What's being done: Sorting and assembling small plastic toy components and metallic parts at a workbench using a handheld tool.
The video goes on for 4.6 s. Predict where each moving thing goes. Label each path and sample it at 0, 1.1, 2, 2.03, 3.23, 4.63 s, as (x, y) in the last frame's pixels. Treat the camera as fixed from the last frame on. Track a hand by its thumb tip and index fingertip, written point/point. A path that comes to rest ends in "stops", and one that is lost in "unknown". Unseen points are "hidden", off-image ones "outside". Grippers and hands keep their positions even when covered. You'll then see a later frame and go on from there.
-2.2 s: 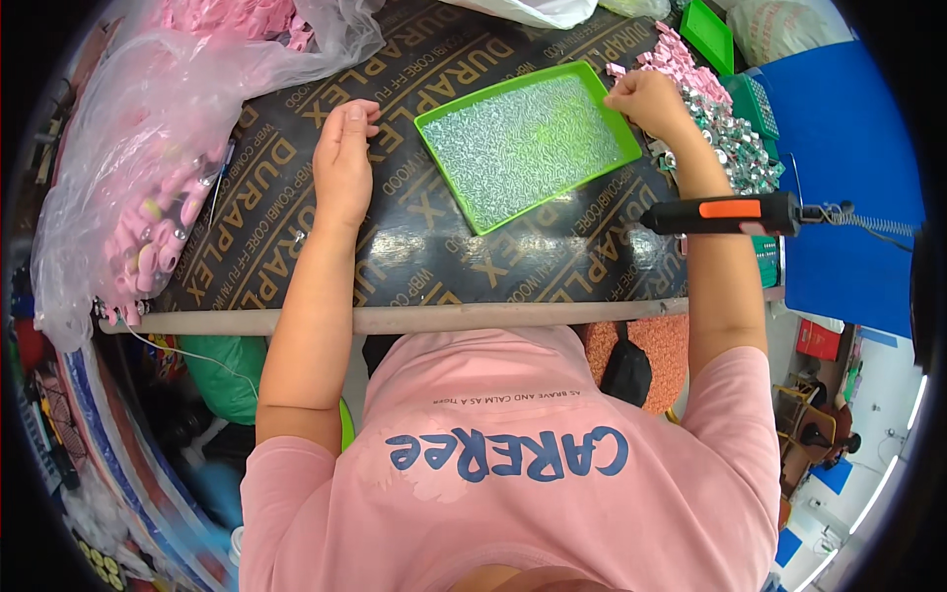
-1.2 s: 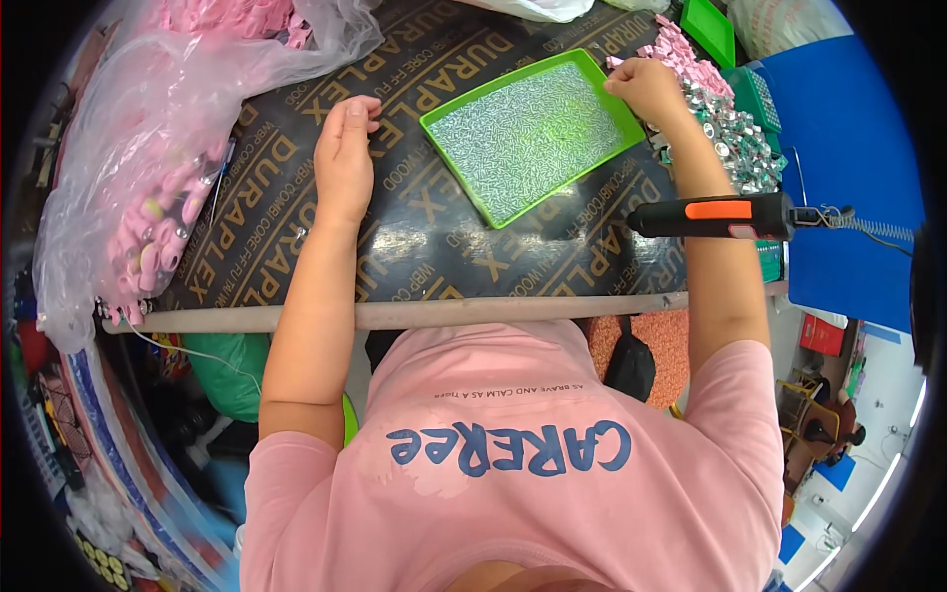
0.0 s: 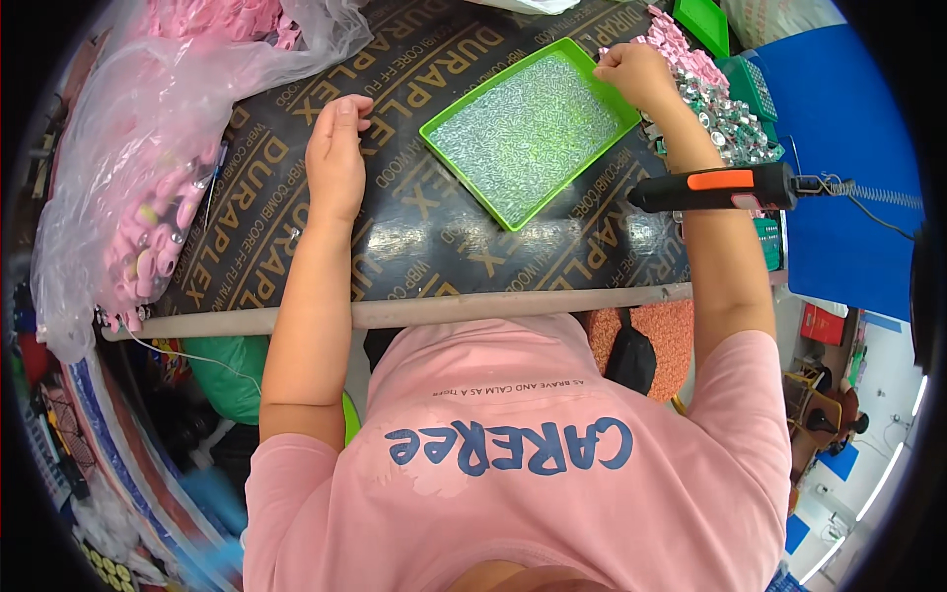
green perforated tray with screws: (531, 130) (533, 139) (534, 143) (536, 138) (530, 139) (464, 93)
right hand: (598, 78)/(606, 76) (598, 76)/(607, 73) (601, 82)/(610, 77) (601, 79)/(610, 75) (599, 83)/(608, 86) (559, 98)/(551, 85)

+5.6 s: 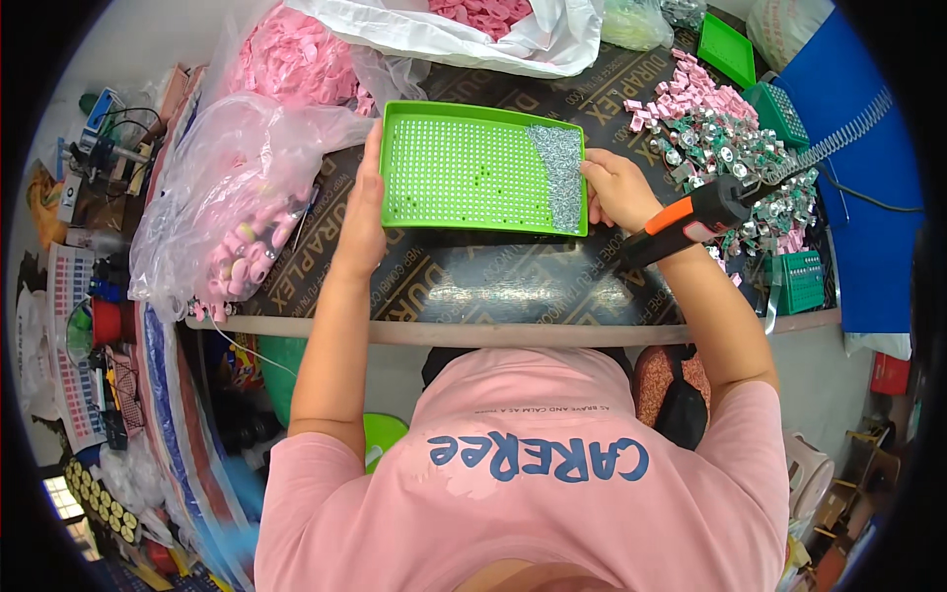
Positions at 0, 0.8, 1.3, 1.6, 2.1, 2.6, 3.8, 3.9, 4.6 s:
green perforated tray with screws: (482, 170) (458, 198) (429, 217) (432, 217) (432, 216) (433, 214) (448, 194) (449, 194) (487, 189)
left hand: (371, 163)/(385, 123) (357, 225)/(350, 186) (334, 258)/(325, 227) (328, 257)/(330, 226) unknown
right hand: (582, 163)/(570, 170) (546, 160)/(541, 163) (543, 128)/(543, 125) (604, 100)/(609, 94) (594, 102)/(594, 98) (531, 145)/(531, 142) (584, 96)/(588, 91) (586, 98)/(590, 94) (701, 144)/(702, 141)

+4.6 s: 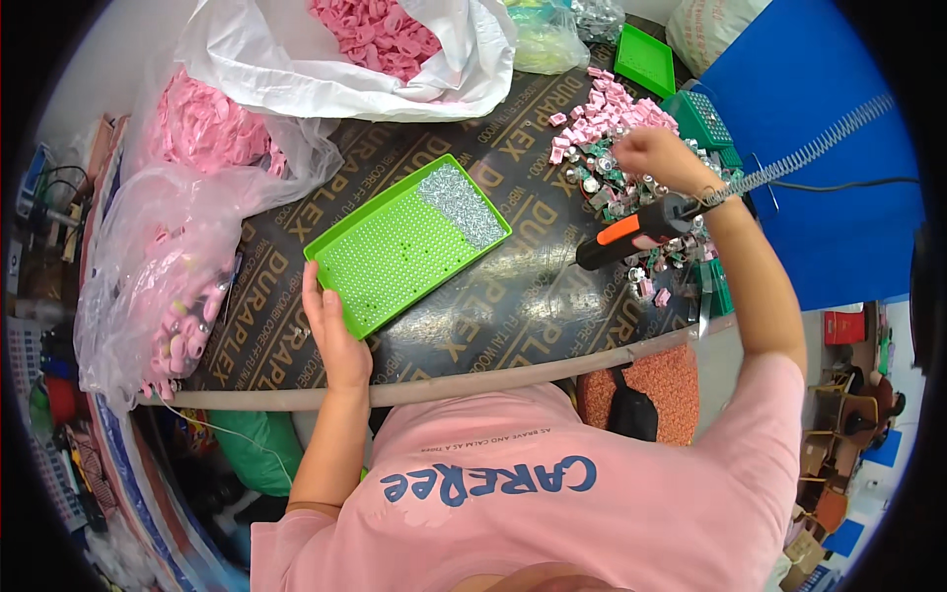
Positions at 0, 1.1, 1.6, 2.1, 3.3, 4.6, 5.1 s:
green perforated tray with screws: (405, 244) (414, 241) (414, 241) (410, 237) (395, 201) (454, 182) (480, 171)
bunch of small pink plastic housings: (599, 114) (599, 114) (599, 114) (594, 129) (533, 248) (517, 282) (543, 280)
left hand: (327, 290)/(314, 260) (308, 322)/(295, 299) (334, 321)/(303, 285) (401, 342)/(428, 309) (427, 279)/(423, 222) (422, 202)/(416, 165) (438, 172)/(434, 147)
right hand: (622, 168)/(622, 164) outside (601, 4)/outside (563, 92)/(582, 79) (510, 201)/(502, 187) (529, 271)/(516, 245) (516, 169)/(527, 151)

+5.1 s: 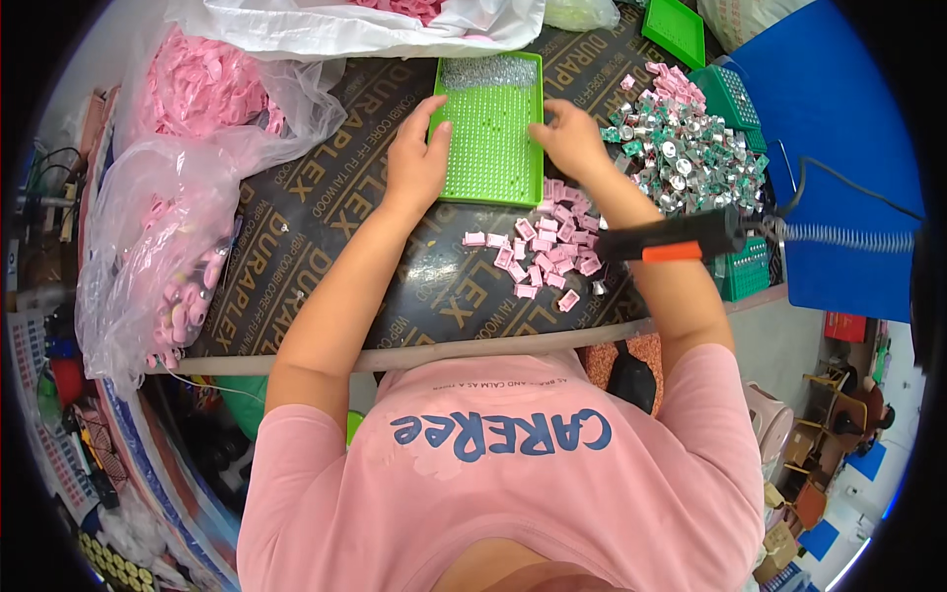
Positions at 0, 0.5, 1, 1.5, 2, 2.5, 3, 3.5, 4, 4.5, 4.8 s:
green perforated tray with screws: (488, 129) (496, 126) (563, 115) (569, 117) (569, 117) (569, 117) (568, 117) (565, 152) (566, 139) stops
black and orange electric screwdriver: (670, 238) (670, 238) (670, 238) (670, 238) (670, 238) (670, 238) (686, 220) (716, 253) (623, 298) stops
bunch of small pink plastic housings: (550, 244) (546, 253) (552, 258) (534, 267) (504, 256) (499, 248) (504, 261) stops
handful of silver and green electronic modules: (685, 155) (685, 155) (685, 155) (685, 155) (685, 155) (685, 155) (685, 155) (685, 155) (685, 155) (714, 170) (704, 166)
left hand: (443, 130)/(439, 104) (445, 129)/(455, 100) (526, 131)/(524, 103) (588, 276)/(617, 255) (511, 273)/(538, 238) (508, 307)/(514, 231) (567, 199)/(567, 189) (523, 218)/(526, 210) (584, 182)/(592, 156) (654, 203)/(693, 131) (657, 200)/(689, 134)
right hand: (527, 128)/(540, 110) (575, 219)/(557, 192) (635, 225)/(624, 205) (629, 275)/(628, 255) (579, 251)/(587, 241) (560, 255)/(563, 219) (618, 237)/(642, 208) (666, 242)/(688, 220) (677, 190)/(700, 124) (730, 214)/(740, 136) (706, 211)/(706, 127)

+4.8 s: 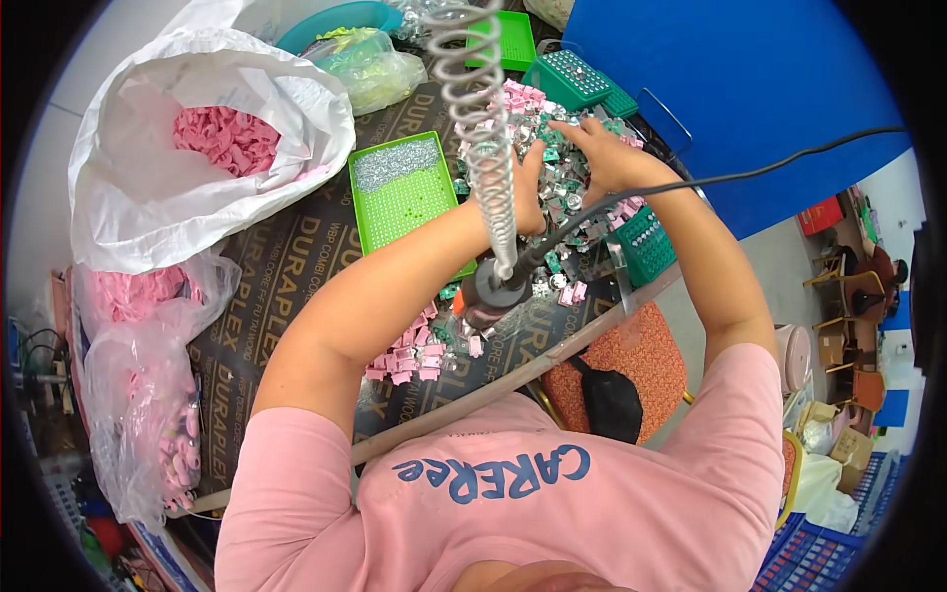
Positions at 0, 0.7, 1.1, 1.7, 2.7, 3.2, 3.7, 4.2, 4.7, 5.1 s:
green perforated tray with screws: (410, 204) (410, 204) (410, 204) (410, 204) (410, 204) (410, 204) (410, 204) (410, 204) (429, 204) (455, 188)
black and orange electric screwdriver: (494, 295) (494, 295) (494, 295) (494, 295) (494, 295) (494, 295) (520, 271) (577, 289) stops
handful of silver and green electronic modules: (559, 167) (542, 144) (539, 97) (274, 194) (283, 294) (262, 295) (278, 301) (301, 295) (316, 282) (331, 283)
left hand: (531, 224)/(536, 143) (556, 176)/(534, 132) (532, 106)/(524, 47) (276, 180)/(285, 103) (280, 328)/(267, 279) (324, 334)/(315, 295) (417, 347)/(388, 296) (285, 219)/(282, 213) (309, 211)/(308, 199) (338, 198)/(342, 185)
right hand: (593, 206)/(555, 125) (570, 175)/(549, 128) (547, 99)/(534, 64) (325, 168)/(309, 154) (325, 299)/(282, 261) (414, 259)/(399, 254) (527, 305)/(508, 239) (526, 236)/(508, 224) (471, 178)/(478, 170) (502, 167)/(502, 157)

